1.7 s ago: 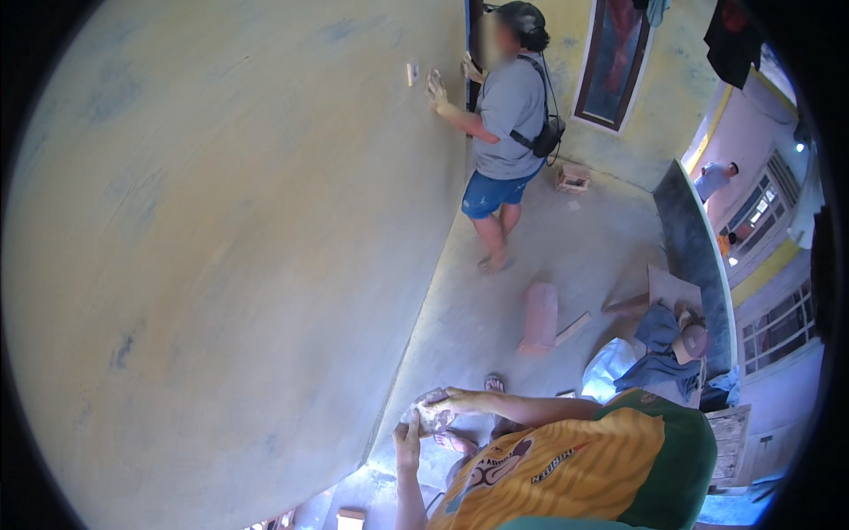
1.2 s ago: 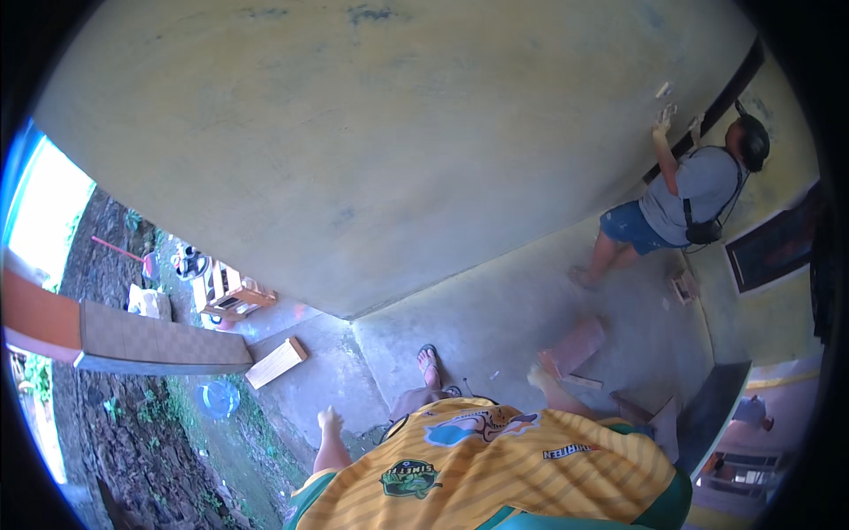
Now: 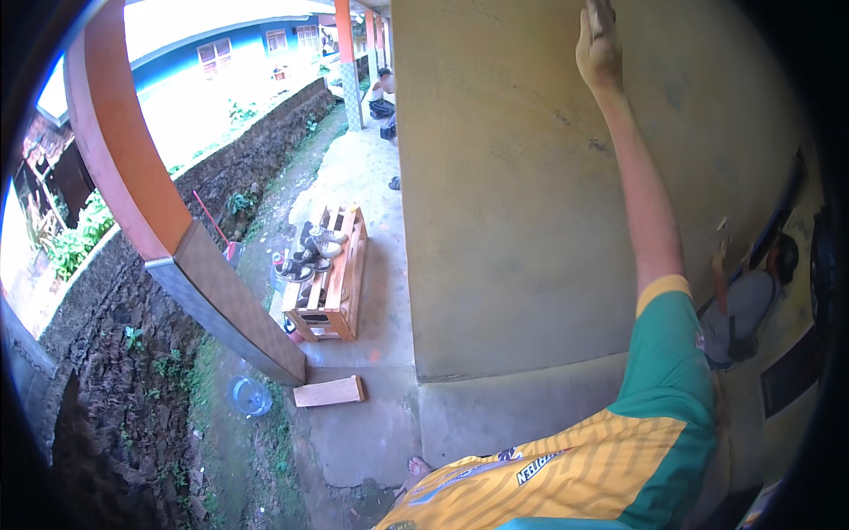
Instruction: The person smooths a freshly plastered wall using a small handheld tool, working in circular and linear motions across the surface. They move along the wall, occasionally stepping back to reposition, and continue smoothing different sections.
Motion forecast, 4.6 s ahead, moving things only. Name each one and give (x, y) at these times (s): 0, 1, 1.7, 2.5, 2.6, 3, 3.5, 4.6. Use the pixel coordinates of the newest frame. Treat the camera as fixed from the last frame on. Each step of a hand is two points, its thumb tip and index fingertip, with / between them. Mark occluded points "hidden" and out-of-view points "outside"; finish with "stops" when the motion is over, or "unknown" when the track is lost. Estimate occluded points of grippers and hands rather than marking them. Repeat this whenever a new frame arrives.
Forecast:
worn sandpaper pad: (598, 13) (540, 438) (483, 173) (431, 184) (424, 208) (427, 235) (492, 379) hidden
left hand: (385, 483)/(388, 489) outside (301, 473)/(304, 471) (273, 458)/(276, 463) (269, 450)/(272, 455) (251, 440)/(252, 445) (257, 367)/(259, 372) (295, 357)/(294, 364)
right hand: (572, 15)/outside (533, 443)/(533, 442) (473, 188)/(470, 154) (424, 202)/(426, 173) (421, 227)/(423, 201) (414, 256)/(423, 233) (496, 380)/(500, 375) (474, 326)/(467, 323)

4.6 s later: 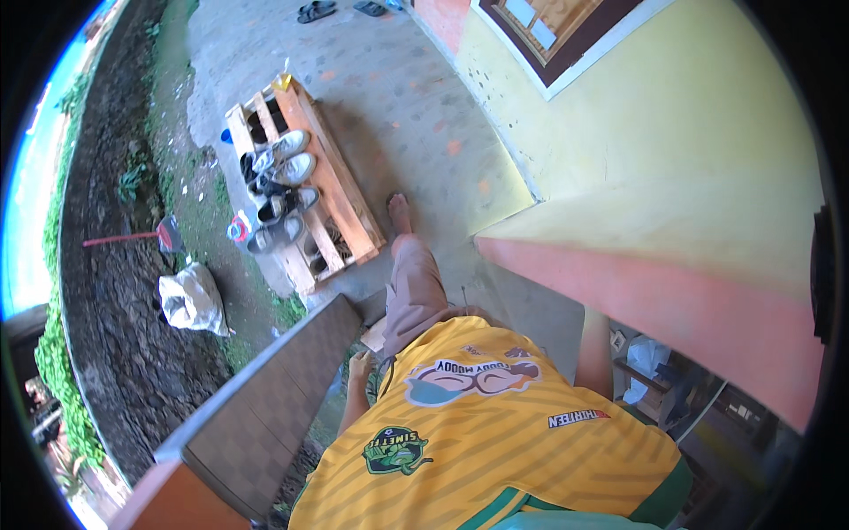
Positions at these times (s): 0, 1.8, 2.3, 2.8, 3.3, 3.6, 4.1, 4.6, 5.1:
worn sandpaper pad: hidden (425, 150) (419, 106) (483, 77) (485, 91) (478, 78) (492, 92) (487, 61) (478, 88)
left hand: (373, 348)/(374, 351) outside (423, 51)/(424, 54) (472, 56)/(481, 62) (488, 49)/(502, 50) stops
right hand: (609, 257)/(596, 250) (423, 145)/(429, 149) (420, 96)/(424, 102) (482, 67)/(490, 79) (486, 77)/(491, 91) (482, 69)/(487, 84) (493, 76)/(495, 92) (486, 58)/(495, 71) (483, 81)/(486, 94)

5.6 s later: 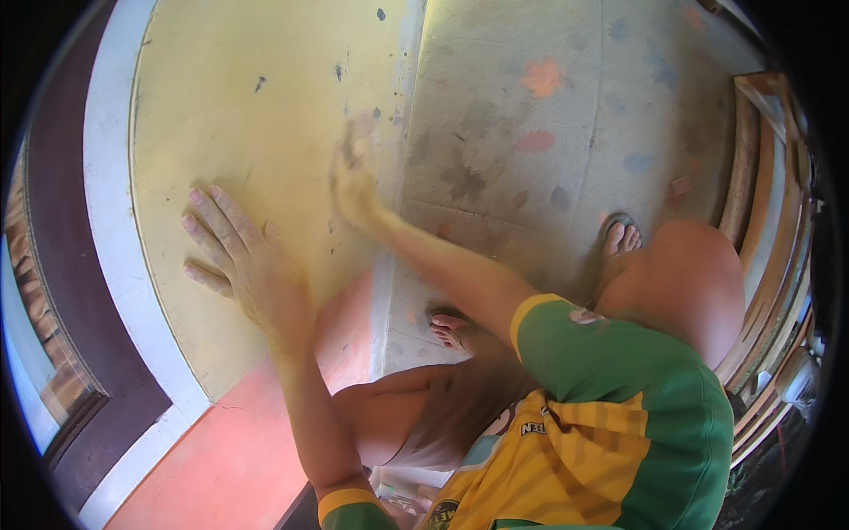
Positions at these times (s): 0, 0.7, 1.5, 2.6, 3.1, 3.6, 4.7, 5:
worn sandpaper pad: (358, 139) (358, 229) (333, 238) (306, 176) (256, 203) (282, 136) (270, 302) (279, 209)
left hand: (266, 220)/(212, 187) (251, 222)/(188, 193) (252, 246)/(192, 217) (209, 247)/(140, 234) (256, 299)/(192, 282) (243, 334)/(194, 304) (421, 428)/(380, 407) (448, 449)/(411, 417)
right hand: (347, 139)/(365, 109) (345, 224)/(363, 202) (321, 244)/(335, 211) (288, 196)/(303, 140) (258, 219)/(249, 167) (258, 161)/(275, 103) (271, 303)/(247, 274) (269, 274)/(262, 210)

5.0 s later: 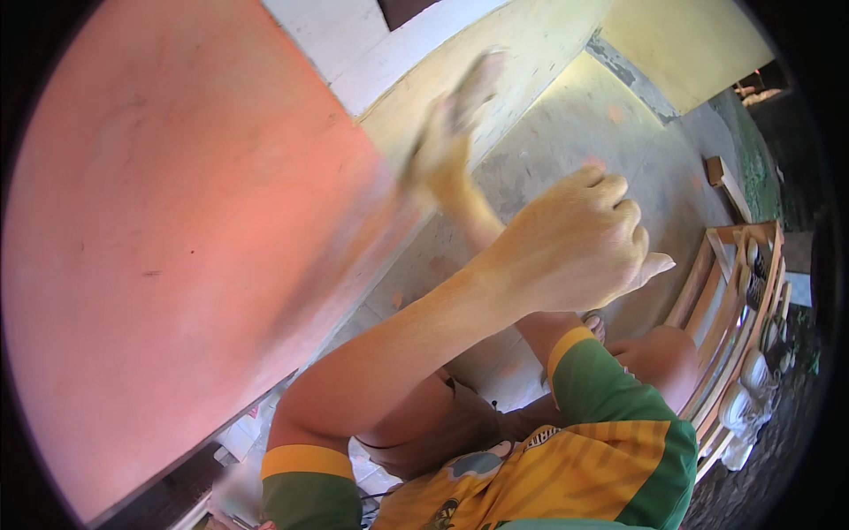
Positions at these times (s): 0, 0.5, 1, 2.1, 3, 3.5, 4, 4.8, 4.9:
worn sandpaper pad: (475, 90) (355, 131) (479, 109) (391, 196) (476, 129) (471, 138) (416, 132) (462, 82) (388, 120)
left hand: (639, 263)/(601, 245) (275, 351)/(279, 373) (407, 518)/(409, 516) (404, 185)/(382, 112) (413, 150)/(406, 92) (395, 147)/(381, 94) (383, 175)/(369, 114) (408, 148)/(377, 79) (402, 149)/(358, 79)
right hand: (403, 124)/(434, 84) (334, 176)/(364, 106) (469, 102)/(450, 107) (397, 185)/(415, 174) (460, 120)/(476, 116) (443, 127)/(464, 125) (402, 127)/(432, 105) (426, 89)/(464, 63) (357, 139)/(386, 87)

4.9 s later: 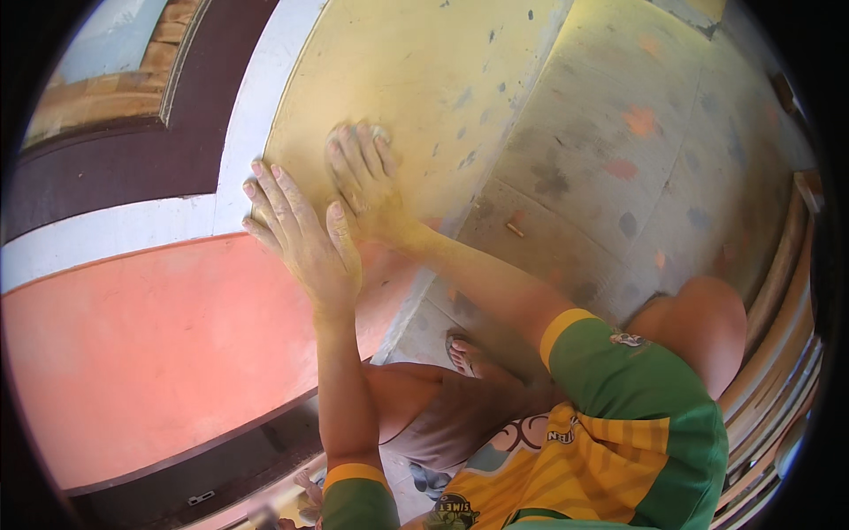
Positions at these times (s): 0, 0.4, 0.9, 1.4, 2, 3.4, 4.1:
worn sandpaper pad: (359, 151) (341, 148) (298, 205) (319, 188) (415, 90) (464, 137) (469, 90)
left hand: (334, 198)/(274, 167) (337, 210)/(259, 168) (294, 258)/(220, 215) (268, 266)/(204, 225) (236, 298)/(172, 246) (326, 218)/(260, 166) (308, 225)/(246, 171)
right hand: (341, 175)/(341, 128) (332, 165)/(335, 119) (306, 211)/(281, 190) (330, 200)/(308, 176) (337, 209)/(316, 181) (437, 129)/(472, 119) (447, 86)/(477, 73)

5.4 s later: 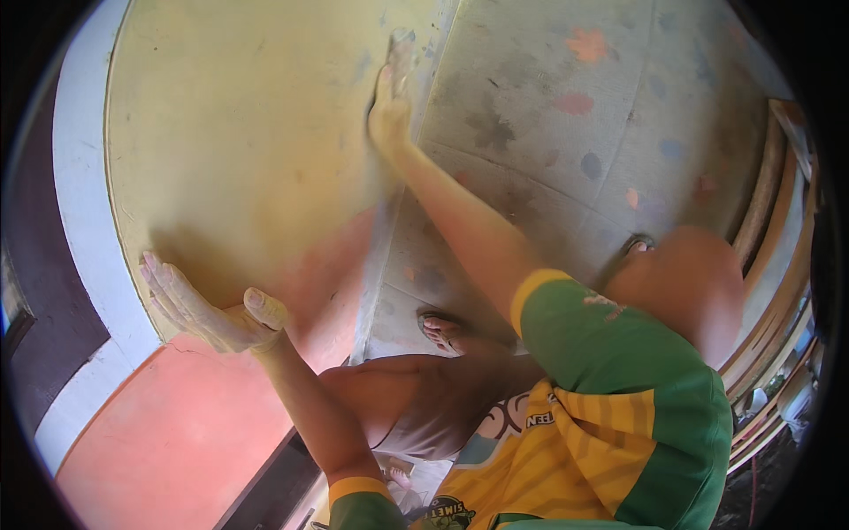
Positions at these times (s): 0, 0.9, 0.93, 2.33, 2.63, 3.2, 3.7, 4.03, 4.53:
worn sandpaper pad: (399, 60) (401, 115) (398, 138) (379, 224) (405, 153) (323, 172) (357, 129) (330, 157) (332, 79)
left hand: (245, 285)/(164, 259) (244, 269)/(165, 243) (241, 263)/(162, 237) (242, 265)/(166, 237) (244, 267)/(167, 238) (240, 279)/(168, 252) (241, 279)/(166, 250) (250, 286)/(168, 256) (251, 278)/(166, 246)
right hand: (394, 97)/(411, 79) (376, 133)/(394, 104) (379, 147)/(397, 120) (378, 209)/(389, 188) (388, 154)/(402, 134) (315, 190)/(336, 152) (338, 147)/(360, 113) (312, 161)/(342, 117) (319, 98)/(337, 50)

